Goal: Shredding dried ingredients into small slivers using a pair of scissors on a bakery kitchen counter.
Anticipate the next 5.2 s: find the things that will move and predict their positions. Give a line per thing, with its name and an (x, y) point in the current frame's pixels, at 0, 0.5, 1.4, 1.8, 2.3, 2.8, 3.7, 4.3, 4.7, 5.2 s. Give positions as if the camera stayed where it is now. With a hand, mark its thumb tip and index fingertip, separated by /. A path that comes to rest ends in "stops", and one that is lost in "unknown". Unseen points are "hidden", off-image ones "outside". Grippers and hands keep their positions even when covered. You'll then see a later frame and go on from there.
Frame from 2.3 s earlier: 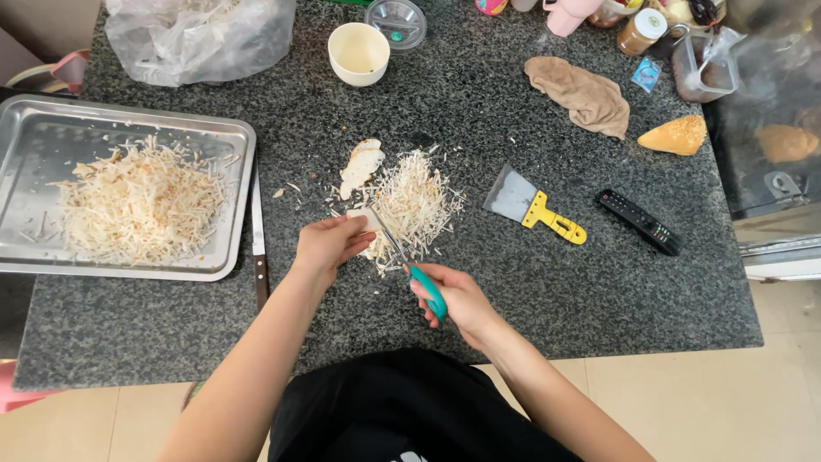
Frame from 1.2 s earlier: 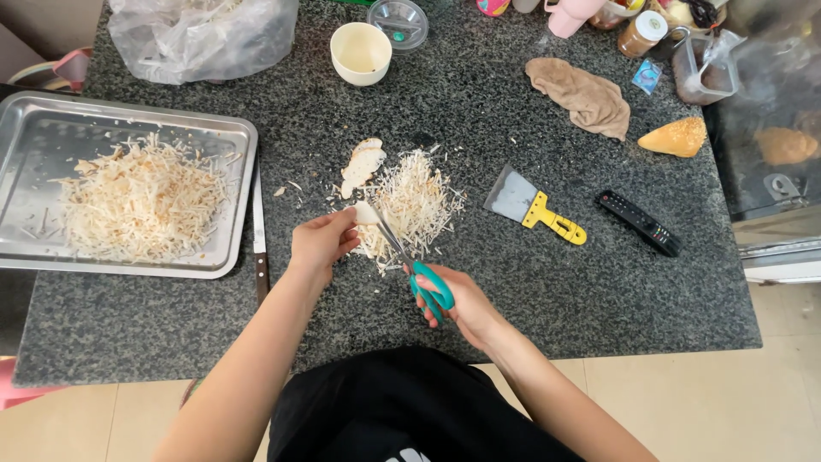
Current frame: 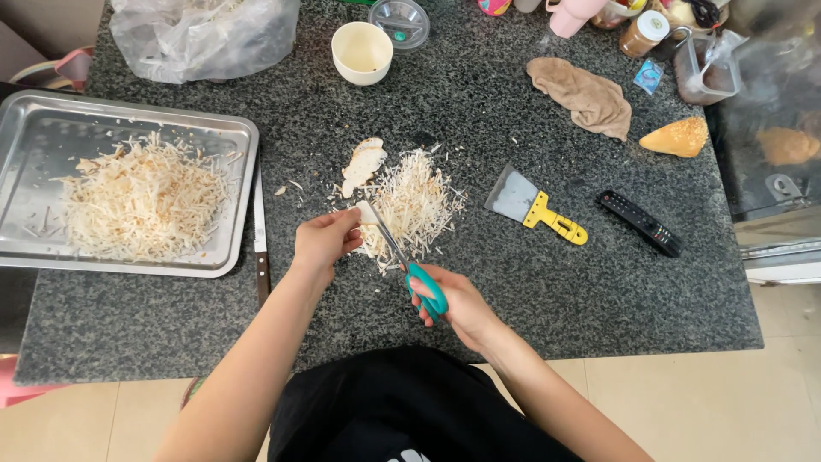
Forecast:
right hand: (411, 281)/(407, 270) (413, 278)/(406, 269) (410, 281)/(408, 268) (406, 290)/(405, 267) (406, 289)/(405, 270) (405, 289)/(403, 269) (405, 291)/(403, 272) (401, 291)/(400, 270) stops

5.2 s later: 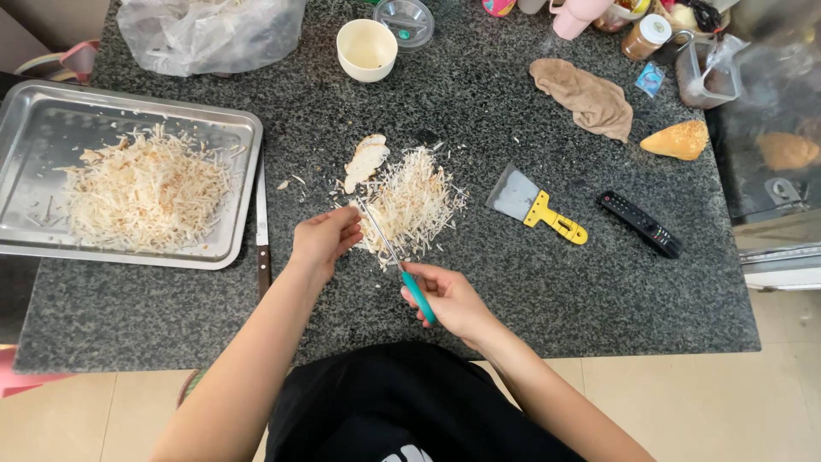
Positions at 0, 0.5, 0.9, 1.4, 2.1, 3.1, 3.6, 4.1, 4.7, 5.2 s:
teal-handled scissors: (402, 268) (400, 271) (400, 275) (470, 245) (496, 237) (510, 258) (437, 265) (418, 258) stops
long white dried slice: (364, 166) (364, 166) (364, 166) (364, 166) (364, 166) (359, 190) (371, 202) (381, 218) stops
left hand: (356, 210)/(352, 215) (356, 213)/(352, 219) (359, 217)/(355, 223) (368, 234)/(342, 206) (357, 254)/(349, 220) (367, 188)/(357, 178) (365, 192)/(356, 209) (382, 212)/(372, 222) stops
right hand: (401, 294)/(401, 268) (401, 296)/(402, 268) (403, 301)/(404, 269) (459, 273)/(480, 242) (487, 267)/(514, 243) (502, 285)/(524, 262) (429, 278)/(432, 271) (407, 265)/(413, 267) (414, 261)/(413, 265) (415, 263)/(415, 265)

